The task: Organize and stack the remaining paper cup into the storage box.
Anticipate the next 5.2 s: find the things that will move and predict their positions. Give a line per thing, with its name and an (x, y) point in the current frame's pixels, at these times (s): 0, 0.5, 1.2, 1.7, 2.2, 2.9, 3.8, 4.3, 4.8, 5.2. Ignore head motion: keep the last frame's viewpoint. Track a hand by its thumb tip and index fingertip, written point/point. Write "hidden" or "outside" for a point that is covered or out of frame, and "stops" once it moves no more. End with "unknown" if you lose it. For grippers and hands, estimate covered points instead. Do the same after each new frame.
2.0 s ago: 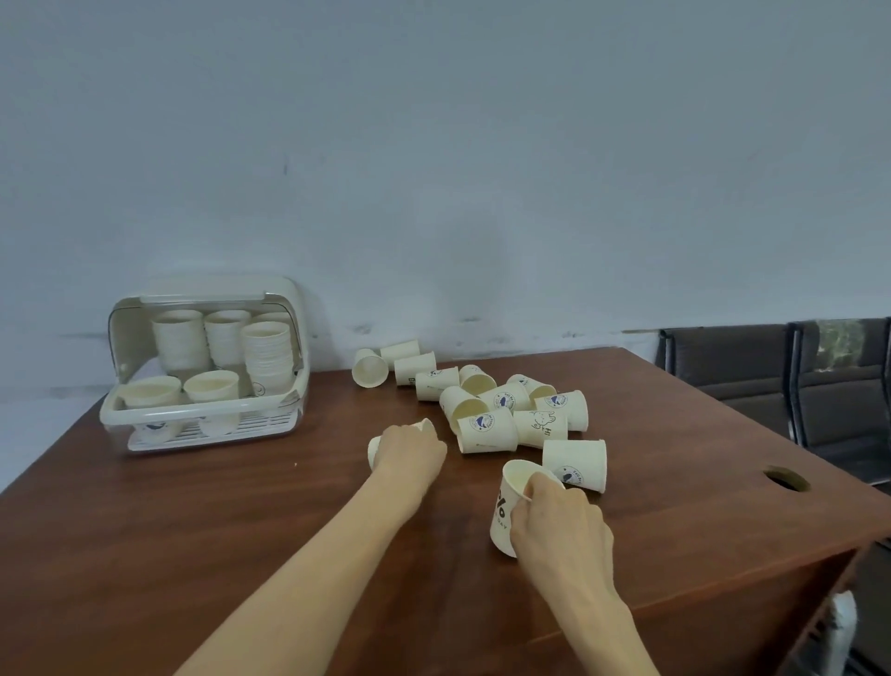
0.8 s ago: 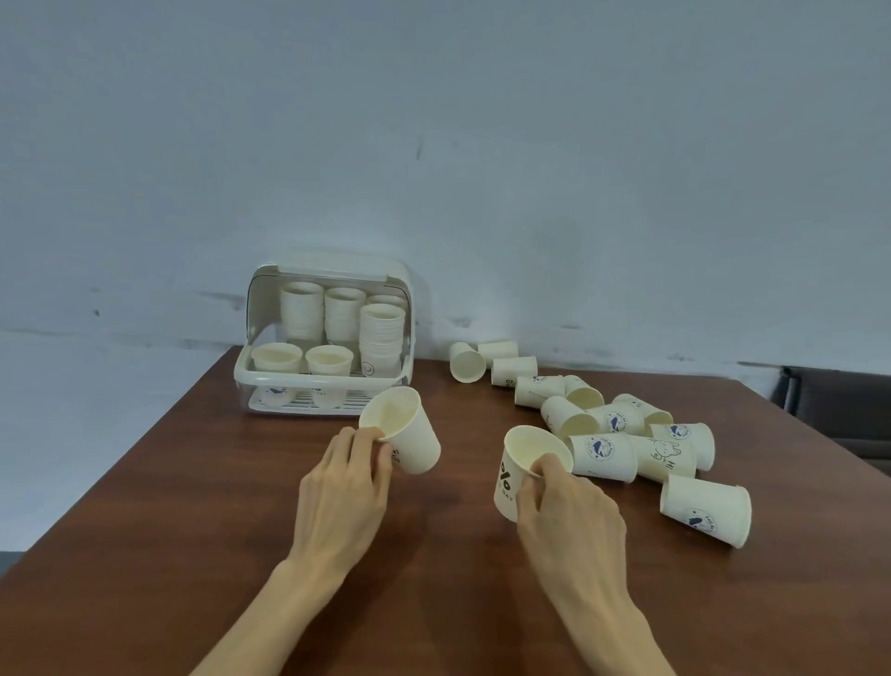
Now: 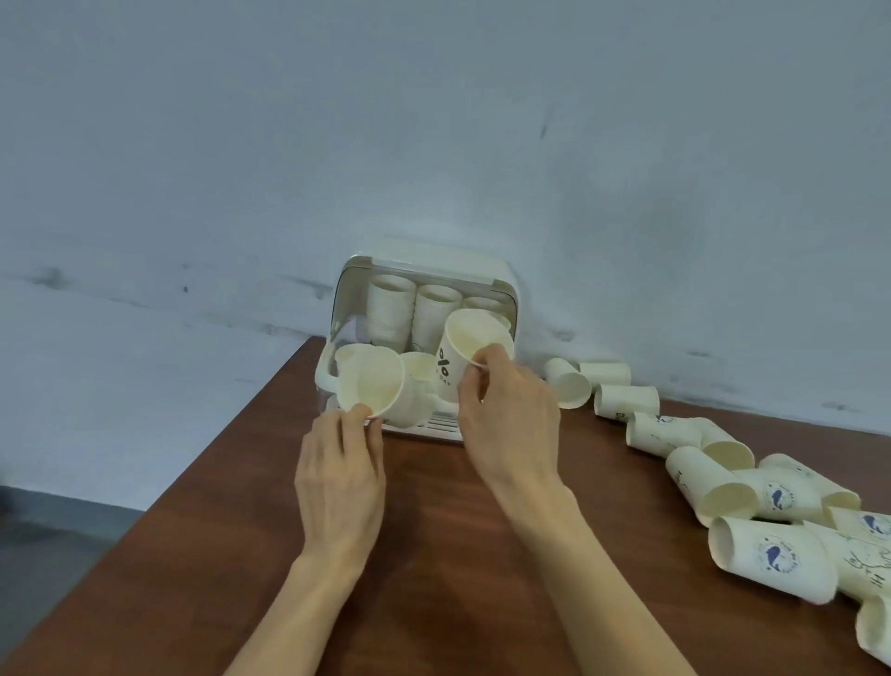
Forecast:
white paper cup: (381, 386) (369, 394) (353, 335) (362, 329) (364, 354) stops
paper cup with percent sign: (471, 348) (423, 356) (418, 366) stops
paper cup with blue logo: (565, 382) (565, 382) (565, 382) (565, 382) (565, 382) (565, 382) (565, 382) (565, 382) (577, 394) (649, 432)
left hand: (367, 420)/(360, 415) (362, 425)/(356, 422) (337, 354)/(335, 350) (344, 326)/(342, 325) (352, 386)/(355, 356) (468, 444)/(476, 394) (568, 414)/(574, 398) (547, 405)/(553, 380) (581, 381)/(573, 387) (657, 409)/(642, 424)
right hand: (479, 361)/(477, 367) (447, 356)/(436, 350) (434, 374)/(427, 383) (440, 372)/(429, 373) (440, 378)/(431, 354) (585, 465)/(564, 429) (676, 434)/(660, 413) (650, 448)/(640, 422) (686, 429)/(669, 403) (796, 477)/(762, 450)

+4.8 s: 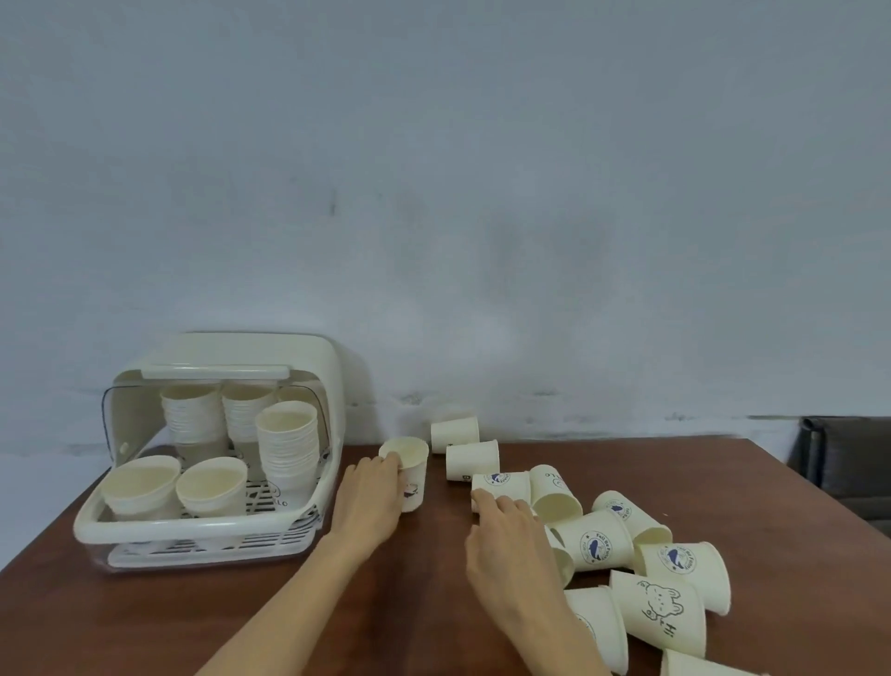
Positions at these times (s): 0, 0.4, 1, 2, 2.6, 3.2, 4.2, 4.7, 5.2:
paper cup with blue logo: (405, 473) (436, 525) (520, 609) (488, 641) (268, 642) (90, 639) (119, 565) (115, 422) (158, 472)
paper cup with blue logo: (684, 571) (684, 571) (684, 572) (676, 515) (377, 537) (200, 433) (219, 481) (229, 480) (228, 478)
left hand: (399, 463)/(396, 467) (425, 508)/(421, 523) (518, 614)/(512, 631) (478, 650)/(472, 669) (231, 663)/outside (21, 671)/outside (73, 579)/(80, 594) (84, 483)/(84, 476) (109, 497)/(136, 481)
right hand: (476, 512)/(467, 481) (569, 551)/(546, 522) (739, 591)/(735, 591) (724, 554)/(712, 548) (404, 584)/(396, 571) (209, 443)/(206, 439) (231, 506)/(220, 501) (249, 566)/(224, 537) (237, 526)/(230, 528)

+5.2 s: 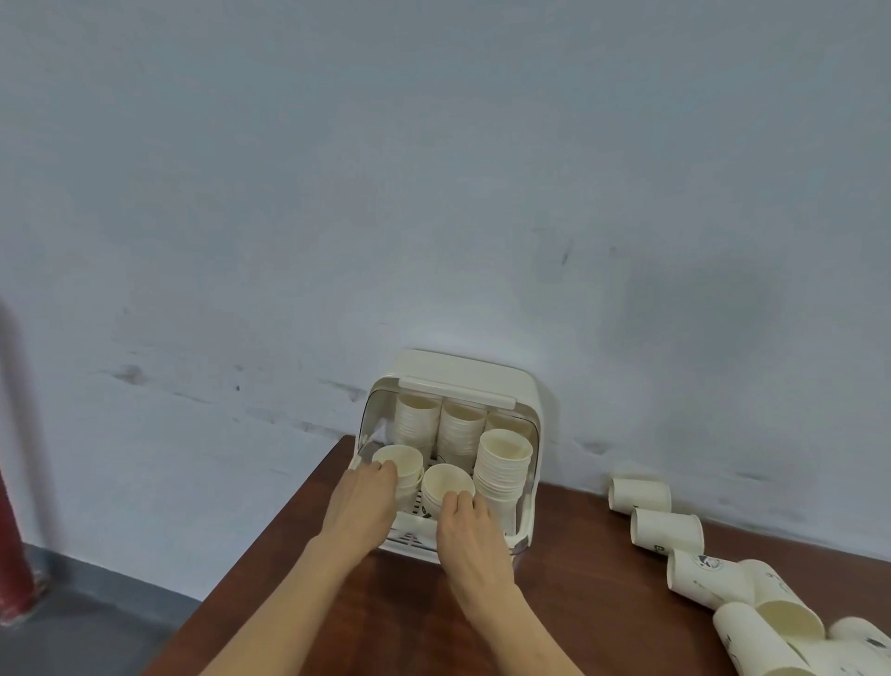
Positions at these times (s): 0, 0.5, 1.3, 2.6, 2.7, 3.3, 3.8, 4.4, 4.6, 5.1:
paper cup with HELLO smiley: (640, 496) (640, 496) (640, 496) (647, 494) (646, 491) (651, 499) (679, 668) outside outside (490, 675)
paper cup with blue logo: outside outside outside outside outside outside outside outside outside (555, 632)
left hand: (375, 483)/(389, 474) (397, 496)/(406, 474) (620, 548)/(626, 523) (650, 483)/(658, 478) (646, 479)/(653, 471) (632, 499)/(642, 479) (673, 655)/(674, 657) outside outside outside/(493, 675)
right hand: (462, 537)/(454, 536) (479, 540)/(467, 471) (669, 561)/(674, 514) (702, 555)/(702, 526) (706, 555)/(704, 529) (720, 570)/(717, 540) outside outside outside (581, 666)/(576, 661)

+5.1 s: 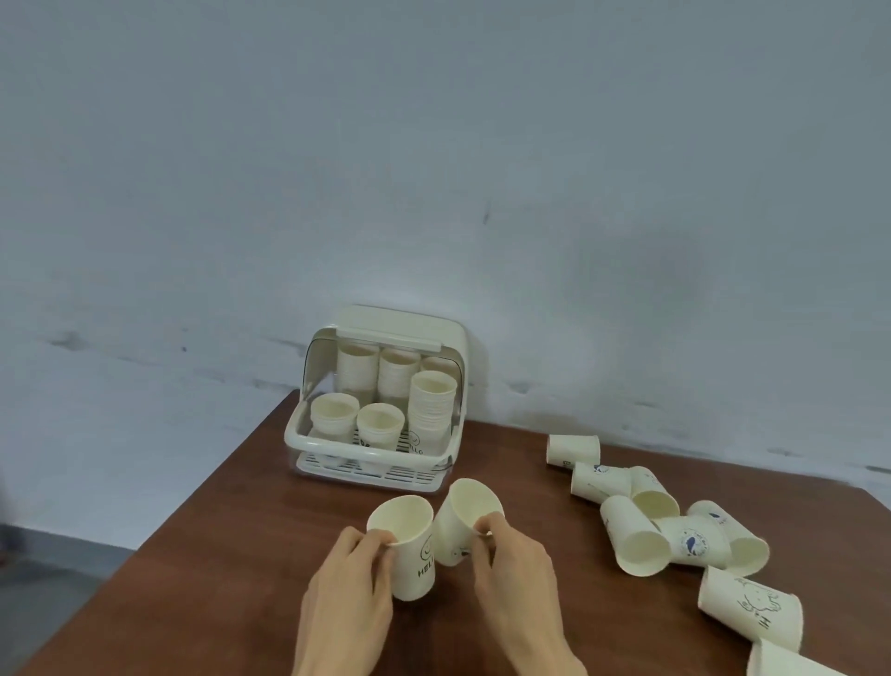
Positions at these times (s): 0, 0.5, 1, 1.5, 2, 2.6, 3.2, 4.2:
paper cup with HELLO smiley: (405, 546) (364, 532) (336, 530) (323, 502) (329, 363) (340, 400) stops
paper cup with blue logo: (465, 520) (404, 417) (386, 403) (382, 423) stops
left hand: (397, 548)/(404, 541) (354, 537)/(360, 529) (328, 528)/(332, 520) (313, 502)/(319, 495) (310, 374)/(316, 368) (309, 415)/(324, 398) (324, 479)/(334, 441) (483, 538)/(489, 499)
right hand: (475, 532)/(472, 530) (412, 422)/(410, 428) (395, 411)/(393, 412) (396, 453)/(386, 435) (397, 445)/(385, 424) (397, 485)/(389, 462) (400, 446)/(399, 391) (550, 554)/(560, 506)

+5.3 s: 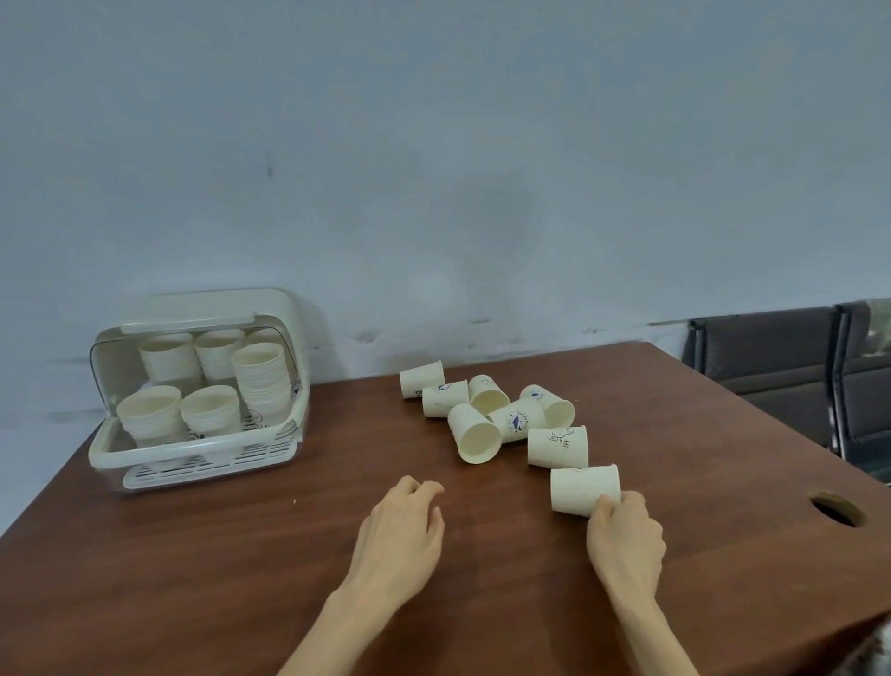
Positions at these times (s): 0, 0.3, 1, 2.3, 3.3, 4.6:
paper cup with blue logo: (585, 491) (540, 480) (505, 481) (298, 411) (184, 360) (207, 400)
paper cup with HELLO smiley: (473, 432) (473, 432) (468, 435) (232, 408) (93, 365) (140, 402)
left hand: (439, 493)/(448, 471) (447, 482)/(456, 463) (439, 469)/(451, 442) (215, 409)/(215, 415) (69, 372)/(80, 377) (119, 408)/(126, 417)
right hand: (612, 500)/(614, 506) (560, 490)/(556, 493) (514, 493)/(520, 497) (317, 415)/(319, 416) (218, 391)/(208, 384) (219, 422)/(215, 410)

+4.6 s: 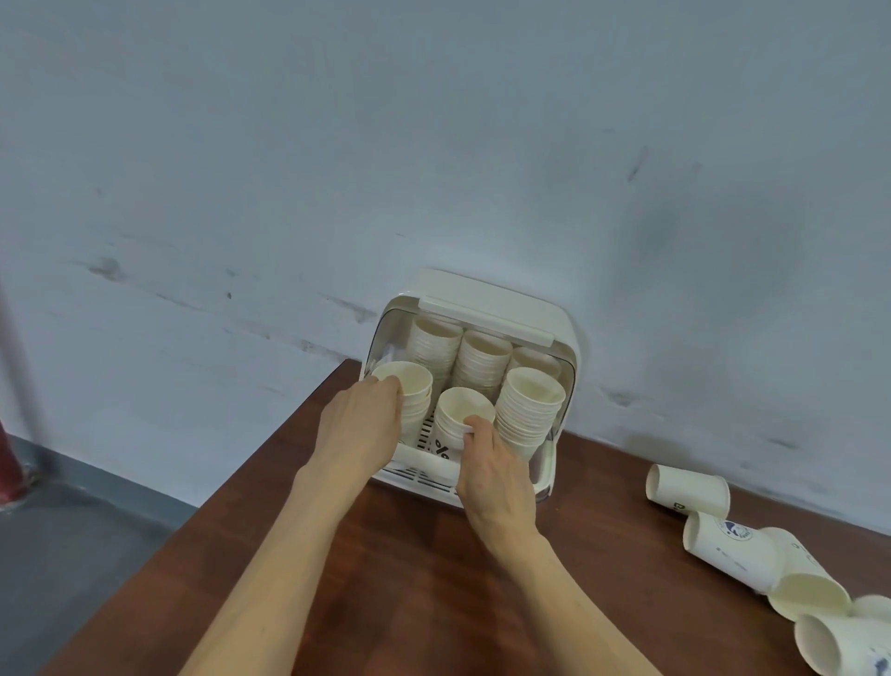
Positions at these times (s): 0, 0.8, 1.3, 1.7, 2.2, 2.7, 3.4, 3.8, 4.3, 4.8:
paper cup with rabbit drawing: outside outside outside outside outside outside outside outside (802, 671) (706, 619)
paper cup with blue logo: (731, 551) (731, 551) (731, 551) (731, 551) (731, 551) (731, 551) (724, 527) (699, 520) (676, 537) (621, 541)
left hand: (392, 390)/(390, 400) (473, 525)/(467, 456) (662, 675)/(648, 574) outside/(796, 651) outside/(820, 673) outside/(804, 638) (745, 574)/(783, 528) (696, 539)/(710, 524) (677, 537)/(692, 519) (624, 543)/(626, 535)
right hand: (469, 448)/(466, 429) (593, 522)/(587, 471) outside/(870, 663) outside outside outside outside outside outside outside/(754, 653)

